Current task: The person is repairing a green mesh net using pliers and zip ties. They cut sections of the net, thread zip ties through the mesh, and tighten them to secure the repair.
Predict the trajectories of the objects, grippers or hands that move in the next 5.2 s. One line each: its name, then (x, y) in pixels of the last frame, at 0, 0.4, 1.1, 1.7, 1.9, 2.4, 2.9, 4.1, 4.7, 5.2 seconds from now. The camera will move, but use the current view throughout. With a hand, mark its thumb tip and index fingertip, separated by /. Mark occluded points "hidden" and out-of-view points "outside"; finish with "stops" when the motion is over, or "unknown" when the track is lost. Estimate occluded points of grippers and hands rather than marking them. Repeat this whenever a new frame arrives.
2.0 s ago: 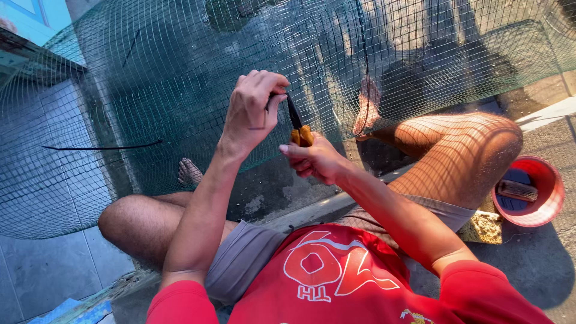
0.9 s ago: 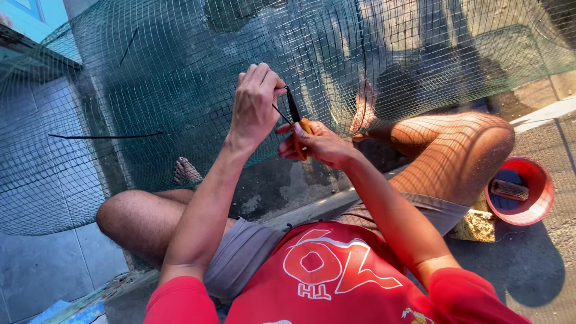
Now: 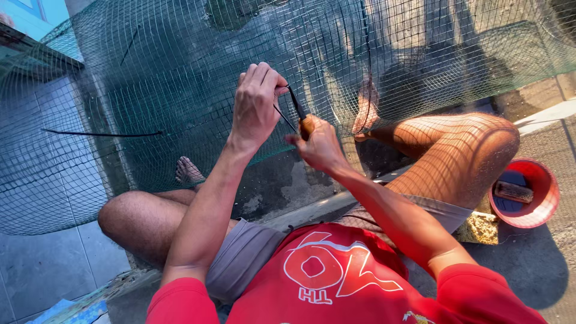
orange-handled pliers: (304, 124) (320, 113) (329, 86) (329, 103) (321, 116) (308, 124) (304, 118) (311, 151) (310, 170) (310, 170)
black zip tie: (281, 113) (283, 117) (277, 114) (282, 106) (288, 110) (288, 109) (281, 109) hidden (270, 107) (271, 86)
left hand: (284, 84)/(280, 86) (288, 86)/(283, 87) (292, 96)/(284, 88) (285, 90)/(282, 84) (281, 86)/(279, 82) (281, 83)/(277, 79) (284, 82)/(280, 79) (280, 76)/(278, 72) (281, 70)/(275, 70) (284, 85)/(281, 69)
right hand: (285, 136)/(301, 137) (313, 116)/(325, 113) (335, 85)/(347, 71) (323, 110)/(331, 127) (317, 116)/(306, 130) (299, 127)/(289, 131) (292, 118)/(300, 128) (304, 159)/(296, 160) (299, 95)/(306, 85) (289, 84)/(290, 75)

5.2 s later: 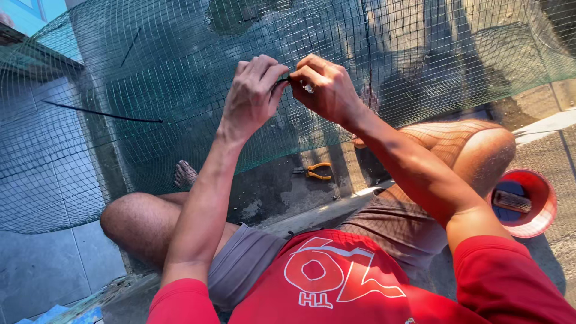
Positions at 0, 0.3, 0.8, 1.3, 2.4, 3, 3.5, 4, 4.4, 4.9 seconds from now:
black zip tie: (275, 87) (271, 105) (272, 88) (278, 84) (280, 93) (285, 92) (312, 75) (283, 54) (341, 60) (337, 72)
left hand: (287, 86)/(285, 71) (289, 86)/(287, 78) (290, 85)/(286, 79) (289, 86)/(286, 80) (295, 91)/(291, 83) (290, 91)/(286, 87) (269, 80)/(267, 78) (282, 82)/(280, 63) (290, 87)/(287, 68) (305, 79)/(304, 80)
right hand: (292, 85)/(294, 76) (293, 86)/(293, 78) (294, 86)/(297, 72) (300, 81)/(304, 75) (297, 88)/(298, 78) (300, 97)/(301, 82) (342, 84)/(335, 82) (298, 69)/(298, 66) (369, 22)/(363, 24) (348, 68)/(350, 67)

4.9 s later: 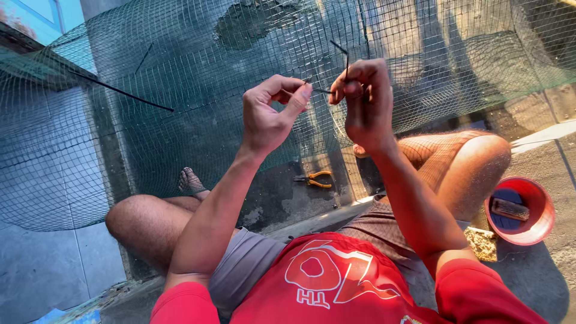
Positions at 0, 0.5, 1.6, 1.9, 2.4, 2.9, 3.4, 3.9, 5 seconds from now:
orange-handled pliers: (313, 179) (313, 179) (320, 182) (320, 182) (328, 183) (320, 187) (318, 188) (282, 197) (236, 160)
black zip tie: (338, 83) (324, 105) hidden hidden (281, 193) stops
black zip tie: (121, 92) (121, 92) (121, 92) (144, 129) (143, 115) (125, 85) (163, 117) (137, 125) (153, 131)
green wire mesh net: (277, 76) (277, 76) (277, 76) (233, 123) (226, 116) (204, 100) (209, 131) (217, 125) (221, 133)
left hand: (309, 89)/(308, 89) (286, 90)/(293, 96) (205, 137)/(187, 126) (199, 127)/(192, 128) (190, 122)/(184, 124) (182, 118)/(177, 108) (187, 120)/(180, 113) (185, 117)/(187, 123) (193, 126)/(197, 133)
right hand: (349, 79)/(351, 77) (348, 102)/(351, 102) (294, 200)/(290, 195) (324, 202)/(338, 203) (323, 186)/(326, 175) (319, 183)/(322, 179) (315, 184)/(319, 184) (281, 205)/(288, 208) (235, 162)/(234, 172)

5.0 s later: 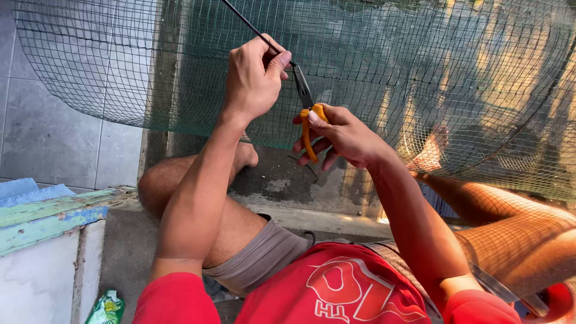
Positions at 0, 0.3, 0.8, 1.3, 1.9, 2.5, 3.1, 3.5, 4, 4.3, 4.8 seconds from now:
orange-handled pliers: (310, 111) (309, 110) (309, 109) (316, 108) (317, 119) (295, 108) (294, 104) (292, 102) (317, 101) (327, 102) (324, 89)
black zip tie: (255, 30) (256, 30) (259, 29) (279, 30) (256, 13) (265, 26) (272, 25) (266, 23) (259, 27) (256, 27) (247, 32)
left hand: (287, 49)/(285, 59) (288, 48)/(284, 58) (290, 48)/(284, 57) (273, 44)/(276, 41) (291, 45)/(285, 45) (289, 44)/(283, 47) (292, 44)/(285, 49) (288, 45)/(286, 49) (287, 54)/(286, 57) (288, 59)/(285, 62) (287, 68)/(284, 68)
right hand: (311, 112)/(296, 122) (310, 109)/(295, 119) (295, 113)/(300, 125) (307, 123)/(319, 134) (316, 117)/(302, 123) (292, 105)/(283, 116) (291, 100)/(285, 112) (290, 99)/(280, 110) (310, 101)/(311, 119) (310, 118)/(330, 129) (343, 95)/(355, 101)

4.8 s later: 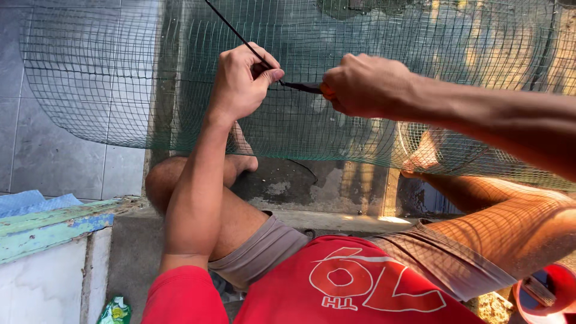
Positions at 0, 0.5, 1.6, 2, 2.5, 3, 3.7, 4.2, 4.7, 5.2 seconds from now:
orange-handled pliers: (317, 88) (307, 65) (306, 105) (308, 104) (315, 102) (315, 65) (304, 36) (313, 110) (307, 109) (307, 108)
black zip tie: (240, 38) (248, 40) (256, 34) (256, 33) (267, 33) (264, 34) (257, 33) stops
left hand: (280, 69)/(276, 70) (286, 74)/(280, 73) (281, 60)/(270, 69) (280, 58)/(270, 68) (285, 65)/(276, 71) (288, 71)/(283, 71) (285, 66)/(276, 73) (279, 59)/(272, 69) stops
right hand: (335, 93)/(347, 97) (345, 53)/(359, 36) (305, 99)/(294, 121) (304, 99)/(297, 122) (302, 110)/(314, 128) (345, 57)/(357, 42) (322, 33)/(323, 25) (304, 116)/(310, 143) (297, 114)/(301, 139) (298, 113)/(302, 138)

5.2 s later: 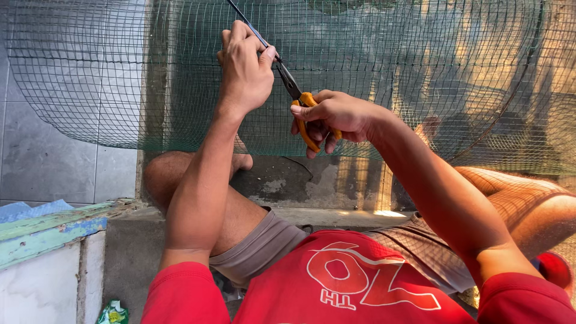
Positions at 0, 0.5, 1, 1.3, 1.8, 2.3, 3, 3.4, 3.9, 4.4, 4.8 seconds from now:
orange-handled pliers: (302, 100) (306, 97) (310, 94) (307, 98) (327, 54) (328, 67) (302, 97) (304, 96) (305, 94) (319, 45) (337, 69)
black zip tie: (249, 25) (252, 24) (252, 25) (256, 24) (257, 19) (238, 17) (244, 26) (243, 25) (248, 21) (257, 16) (222, 5)
left hand: (272, 49)/(270, 60) (275, 49)/(272, 59) (277, 50)/(274, 60) (278, 50)/(273, 60) (281, 48)/(274, 58) (273, 48)/(269, 61) (269, 48)/(269, 62) (269, 49)/(267, 63) (271, 50)/(266, 61) (278, 43)/(271, 53) (246, 24)/(246, 36)
right hand: (294, 106)/(299, 132) (296, 102)/(304, 130) (301, 97)/(311, 113) (288, 107)/(309, 118) (344, 53)/(355, 49) (339, 76)/(357, 73) (294, 99)/(286, 120) (293, 96)/(292, 120) (294, 100)/(310, 116) (329, 36)/(358, 18) (344, 75)/(356, 82)

